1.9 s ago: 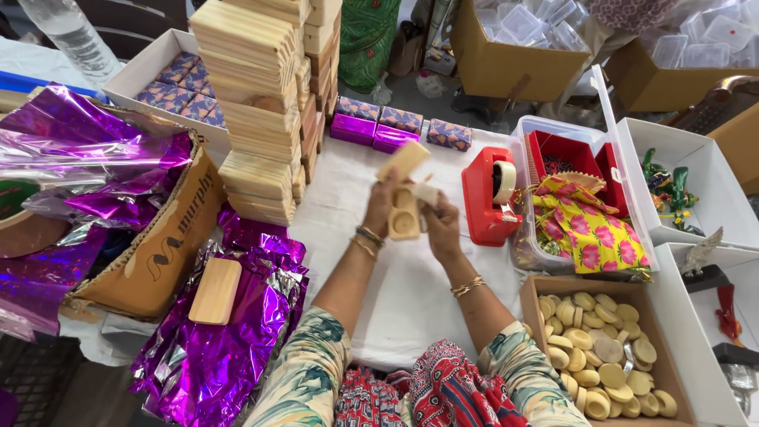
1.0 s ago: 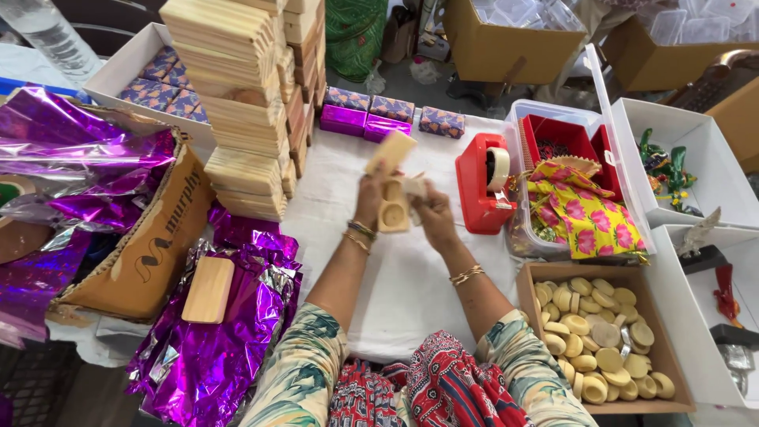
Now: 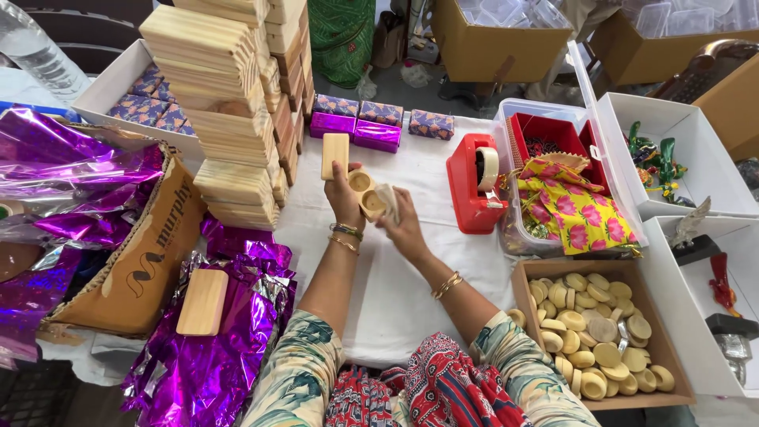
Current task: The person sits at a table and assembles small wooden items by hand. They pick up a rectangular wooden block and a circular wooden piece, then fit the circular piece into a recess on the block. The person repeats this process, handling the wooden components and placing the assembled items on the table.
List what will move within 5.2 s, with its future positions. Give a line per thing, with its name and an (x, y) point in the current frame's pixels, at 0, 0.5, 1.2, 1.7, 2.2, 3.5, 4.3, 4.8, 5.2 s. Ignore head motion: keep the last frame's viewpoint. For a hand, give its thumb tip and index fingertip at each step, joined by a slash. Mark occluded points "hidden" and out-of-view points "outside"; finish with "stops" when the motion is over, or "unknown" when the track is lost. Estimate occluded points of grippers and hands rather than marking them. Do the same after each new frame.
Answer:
small wooden box with two round recesses and swivel lid: (358, 184) (399, 184) (391, 191) (385, 189) (399, 189) (360, 192) (361, 192) (377, 192) (378, 188)
small white wiping cloth: (388, 200) (430, 176) (427, 177) (400, 189) (416, 187) (393, 220) (394, 216) (407, 210) (412, 214)
left hand: (334, 163)/(356, 167) (410, 201)/(405, 166) (411, 195)/(407, 178) (405, 193)/(402, 180) (410, 198)/(401, 172) (365, 173)/(370, 165) (373, 174)/(382, 160) (387, 172)/(400, 154) (386, 172)/(397, 154)
right hand: (372, 215)/(379, 192) (440, 180)/(426, 177) (419, 188)/(417, 179) (401, 200)/(401, 183) (409, 193)/(407, 176) (395, 201)/(386, 193) (391, 209)/(383, 199) (407, 203)/(404, 192) (410, 210)/(408, 200)

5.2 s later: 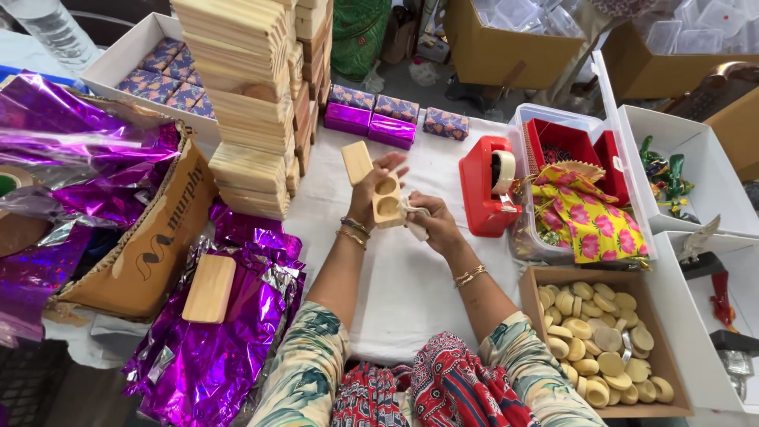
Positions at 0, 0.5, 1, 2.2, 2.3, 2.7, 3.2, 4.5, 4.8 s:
small wooden box with two round recesses and swivel lid: (381, 191) (375, 198) (364, 193) (371, 184) (361, 186) (372, 179) (356, 173) (362, 184) (359, 184)
small white wiping cloth: (414, 218) (404, 220) (398, 215) (404, 230) (411, 199) (398, 205) (385, 194) (394, 195) (396, 193)
left hand: (390, 175)/(401, 158) (384, 180)/(396, 164) (375, 177)/(384, 160) (387, 175)/(383, 178) (378, 171)/(379, 174) (392, 172)/(394, 168) (382, 169)/(377, 177) (375, 170)/(374, 177) (378, 171)/(375, 185)
right hand: (412, 214)/(411, 204) (403, 212)/(402, 202) (395, 208)/(395, 198) (393, 211)/(386, 211) (414, 190)/(408, 191) (394, 203)/(389, 192) (380, 210)/(377, 204) (390, 204)/(388, 197) (389, 207)/(387, 198)

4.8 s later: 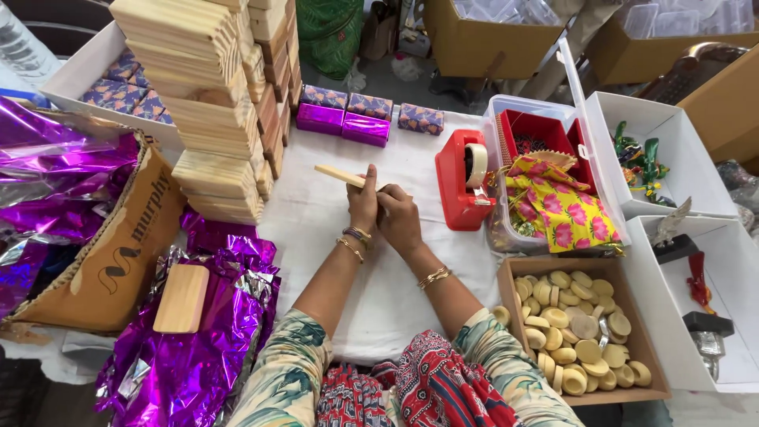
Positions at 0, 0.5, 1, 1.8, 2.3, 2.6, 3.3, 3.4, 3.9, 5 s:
small wooden box with two round recesses and swivel lid: (350, 179) (351, 180) (358, 180) (382, 194) (368, 187) (389, 195) (382, 197) (381, 193) (354, 191) (350, 178)
small white wiping cloth: (386, 187) (390, 184) (395, 186) (403, 181) (397, 197) (411, 176) (407, 186) (403, 180) (386, 209) (384, 197)
left hand: (369, 166)/(366, 179) (372, 178)/(363, 179) (370, 174)/(361, 176) (380, 180)/(376, 163) (373, 171)/(368, 163) (386, 171)/(383, 165) (383, 177)/(380, 171) (382, 174)/(378, 167) (369, 172)/(364, 165) (356, 160)/(358, 162)
right hand: (380, 201)/(378, 193) (387, 194)/(386, 187) (394, 193)/(392, 182) (402, 190)/(394, 177) (399, 193)/(393, 186) (408, 182)/(399, 178) (407, 183)/(399, 179) (405, 185)/(397, 183) (390, 197)/(381, 194) (385, 202)/(383, 197)

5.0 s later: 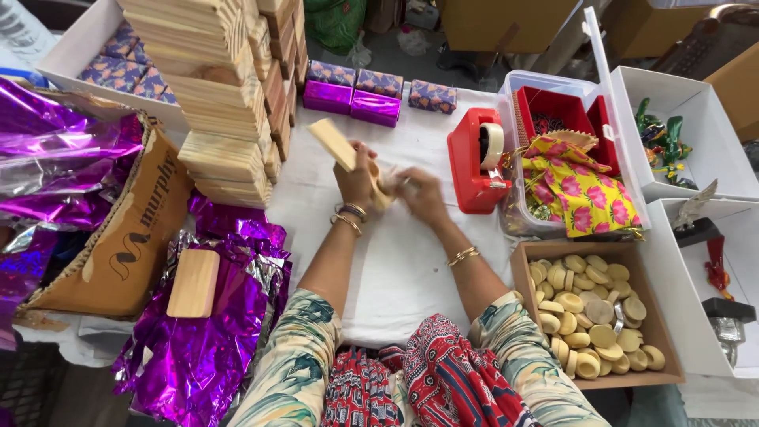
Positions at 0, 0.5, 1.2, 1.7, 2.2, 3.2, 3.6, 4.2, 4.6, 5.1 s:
small wooden box with two round recesses and swivel lid: (357, 165) (367, 171) (378, 163) (378, 162) (370, 158) (370, 158) (360, 157) (376, 157) (380, 163) (366, 158)
small white wiping cloth: (393, 184) (395, 170) (420, 156) (420, 157) (402, 162) (403, 161) (396, 162) (411, 163) (409, 167) (392, 170)
left hand: (363, 146)/(366, 148) (376, 153)/(382, 154) (386, 152)/(381, 165) (394, 154)/(393, 160) (395, 153)/(393, 162) (387, 153)/(389, 160) (372, 153)/(380, 157) (372, 158)/(381, 157) (386, 163)/(395, 162) (376, 152)/(389, 161)
right hand: (393, 190)/(391, 184) (399, 177)/(396, 170) (414, 164)/(411, 155) (412, 168)/(409, 159) (400, 172)/(397, 163) (402, 169)/(401, 162) (395, 178)/(391, 162) (409, 176)/(407, 167) (407, 173)/(407, 158) (398, 177)/(398, 163)

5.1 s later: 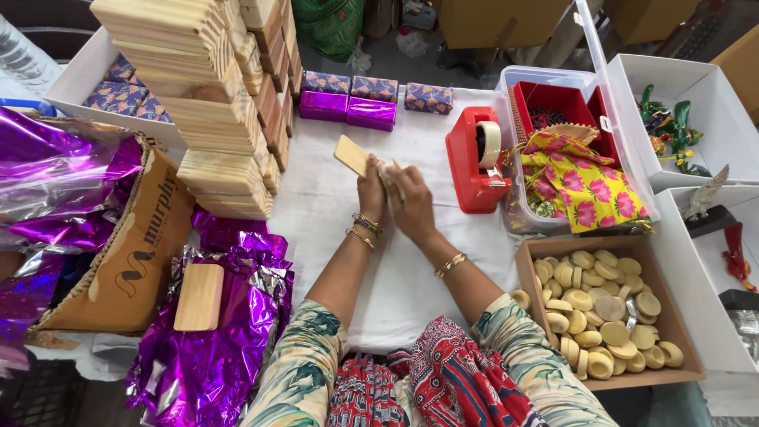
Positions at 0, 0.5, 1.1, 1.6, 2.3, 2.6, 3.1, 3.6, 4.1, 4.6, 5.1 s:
small wooden box with two round recesses and swivel lid: (363, 163) (382, 170) (364, 162) (389, 169) (357, 158) (378, 151) (393, 168) (382, 172) (391, 164) (374, 169) (366, 165)
small white wiping cloth: (388, 173) (416, 156) (393, 169) (423, 153) (374, 185) (396, 185) (396, 180) (406, 165) (391, 173) (375, 181) (372, 189)
left hand: (372, 156)/(386, 164) (377, 153)/(389, 159) (364, 147)/(379, 155) (375, 147)/(384, 153) (359, 141)/(364, 143) (395, 153)/(385, 151) (393, 154)/(399, 158) (380, 151)/(384, 153) (412, 165)/(391, 156) (350, 144)/(367, 145) (342, 145)/(368, 148)
right hand: (394, 180)/(393, 166) (415, 167)/(417, 153) (396, 179)/(395, 164) (444, 156)/(425, 161) (379, 192)/(380, 185) (389, 194)/(388, 192) (397, 182)/(394, 174) (406, 170)/(403, 161) (397, 185)/(392, 180) (388, 189)/(383, 181) (383, 196)/(378, 187)

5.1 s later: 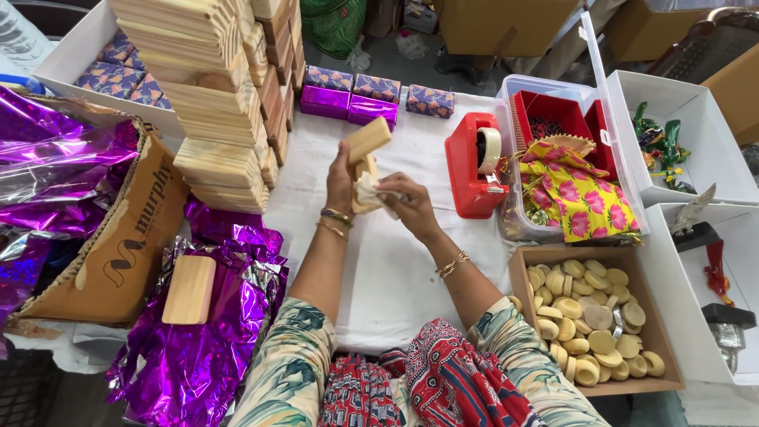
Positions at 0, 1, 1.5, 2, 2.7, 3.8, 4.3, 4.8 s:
small wooden box with two round recesses and swivel lid: (366, 165) (368, 164) (419, 171) (424, 178) (418, 181) (415, 184) (376, 157) (386, 173)
small white wiping cloth: (371, 190) (381, 195) (415, 162) (454, 147) (443, 155) (437, 161) (389, 177) (412, 180)
left hand: (343, 144)/(369, 148) (360, 144)/(362, 142) (417, 181)/(416, 155) (423, 185)/(424, 155) (416, 186)/(422, 159) (414, 188)/(421, 163) (369, 157)/(363, 150) (382, 157)/(379, 160)
right hand: (383, 197)/(378, 188) (391, 200)/(388, 192) (422, 172)/(421, 160) (442, 163)/(443, 147) (438, 165)/(439, 146) (434, 165)/(435, 149) (393, 194)/(390, 182) (418, 176)/(414, 177)

